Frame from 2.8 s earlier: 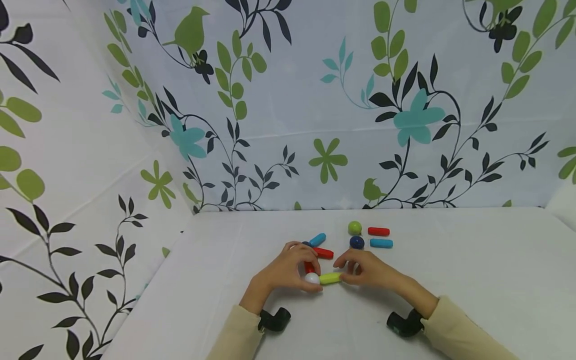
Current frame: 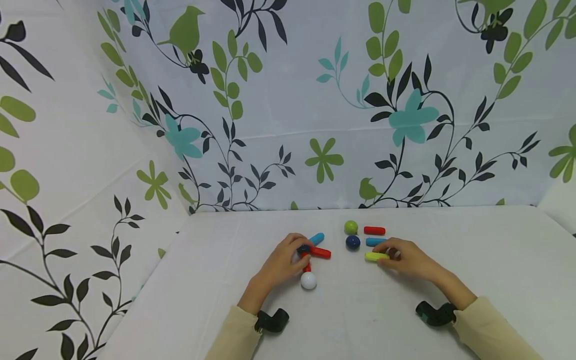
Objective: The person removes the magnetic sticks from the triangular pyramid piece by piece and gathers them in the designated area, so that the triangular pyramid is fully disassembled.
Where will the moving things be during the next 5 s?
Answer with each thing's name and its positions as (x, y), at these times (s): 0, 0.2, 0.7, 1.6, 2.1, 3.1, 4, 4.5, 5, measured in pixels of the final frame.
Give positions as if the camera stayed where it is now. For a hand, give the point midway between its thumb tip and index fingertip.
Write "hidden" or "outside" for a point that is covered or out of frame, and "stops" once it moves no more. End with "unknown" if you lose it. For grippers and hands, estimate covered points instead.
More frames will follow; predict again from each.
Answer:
light blue magnetic stick: (316, 239) (316, 239) (315, 242) (319, 246) (328, 257) (341, 278) (342, 281) (357, 276) (375, 272)
red magnetic stick: (320, 253) (320, 253) (321, 256) (322, 260) (328, 273) (334, 296) stops
red magnetic stick: (306, 264) (306, 264) (306, 268) (308, 273) (310, 282) (310, 295) stops
white ball: (309, 281) (309, 281) (310, 285) (309, 292) (306, 302) (298, 311) stops
dark blue ball: (304, 249) (304, 249) (303, 251) (304, 253) (311, 261) (321, 274) stops
left hand: (306, 252) (306, 251) (305, 250) (305, 252) (312, 261) (325, 276) stops
right hand: (370, 256) (372, 256) (374, 254) (371, 251) (361, 260) (340, 278) (341, 281) (355, 277) (371, 272)

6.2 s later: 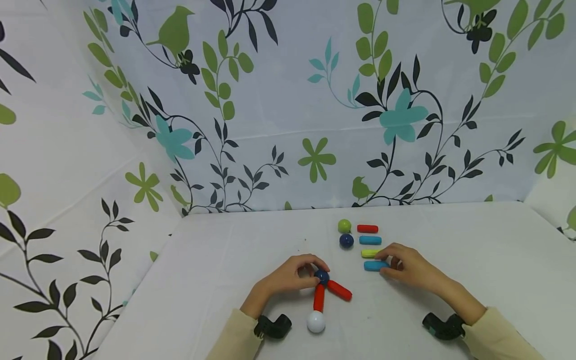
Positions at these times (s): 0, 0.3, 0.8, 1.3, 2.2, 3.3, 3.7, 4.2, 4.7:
red magnetic stick: (339, 290) (342, 289) (345, 287) (353, 289) (358, 292) (376, 285) stops
red magnetic stick: (319, 298) (323, 299) (327, 300) (341, 307) (349, 312) (348, 312) (350, 309) stops
white ball: (316, 322) (323, 324) (331, 325) (351, 332) (364, 336) (362, 337) (368, 330) (367, 330) (371, 317)
dark blue ball: (321, 277) (323, 278) (324, 279) (332, 285) (337, 290) (336, 290) (334, 291) (333, 294) (332, 297)
left hand: (318, 275) (320, 276) (324, 277) (332, 284) (339, 291) (338, 291) (336, 292) (345, 309) (346, 307)
right hand: (372, 264) (371, 262) (362, 273) (352, 287) (352, 293) (368, 285) (372, 282) (373, 280) (375, 276)

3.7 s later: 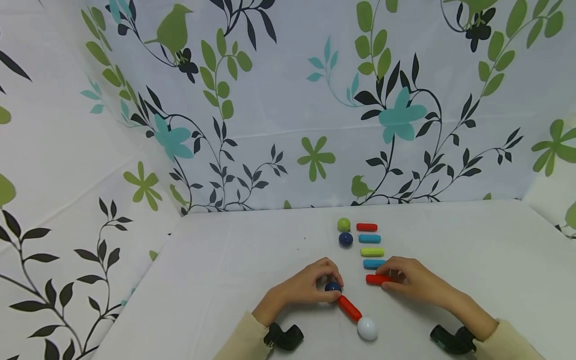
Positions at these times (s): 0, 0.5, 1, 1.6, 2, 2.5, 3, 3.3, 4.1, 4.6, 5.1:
white ball: (367, 328) (367, 329) (371, 316) (370, 313) (370, 312) (370, 313) (370, 303) (364, 288) (351, 267) (348, 259) (348, 257)
left hand: (336, 290) (345, 307) (345, 306) (351, 305) (352, 305) (352, 307) (350, 305) (349, 306) stops
right hand: (372, 281) (372, 278) (374, 275) (363, 295) (357, 312) (358, 314) (358, 304) (354, 288) (342, 267) (340, 260) (341, 259)

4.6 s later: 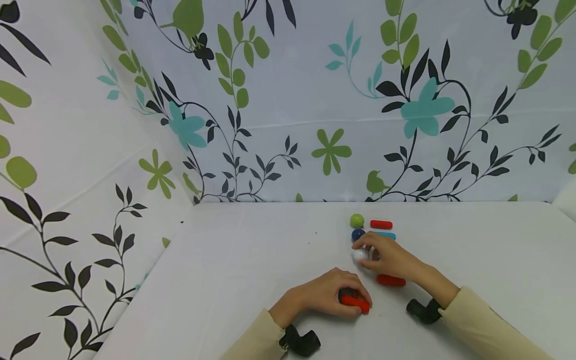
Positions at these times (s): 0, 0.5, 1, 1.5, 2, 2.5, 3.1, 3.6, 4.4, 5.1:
red magnetic stick: (356, 303) (356, 303) (356, 301) (357, 297) (359, 297) (359, 297) (360, 298) (363, 299) (382, 301) (397, 300)
left hand: (359, 305) (357, 302) (340, 296) (336, 294) (337, 293) stops
right hand: (353, 257) (354, 256) (355, 254) (353, 254) (354, 260) (353, 284) (350, 297) (353, 300) (370, 302) (385, 300)

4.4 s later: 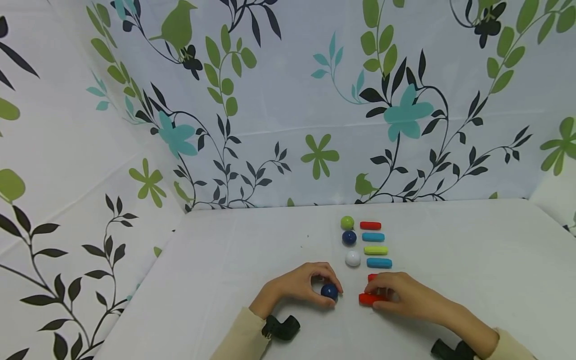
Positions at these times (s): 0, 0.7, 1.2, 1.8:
red magnetic stick: (373, 299) (387, 297) stops
dark blue ball: (329, 292) (329, 291) (338, 288) (350, 278)
left hand: (332, 297) (333, 295) (340, 288) (348, 278)
right hand: (362, 301) (376, 298) stops

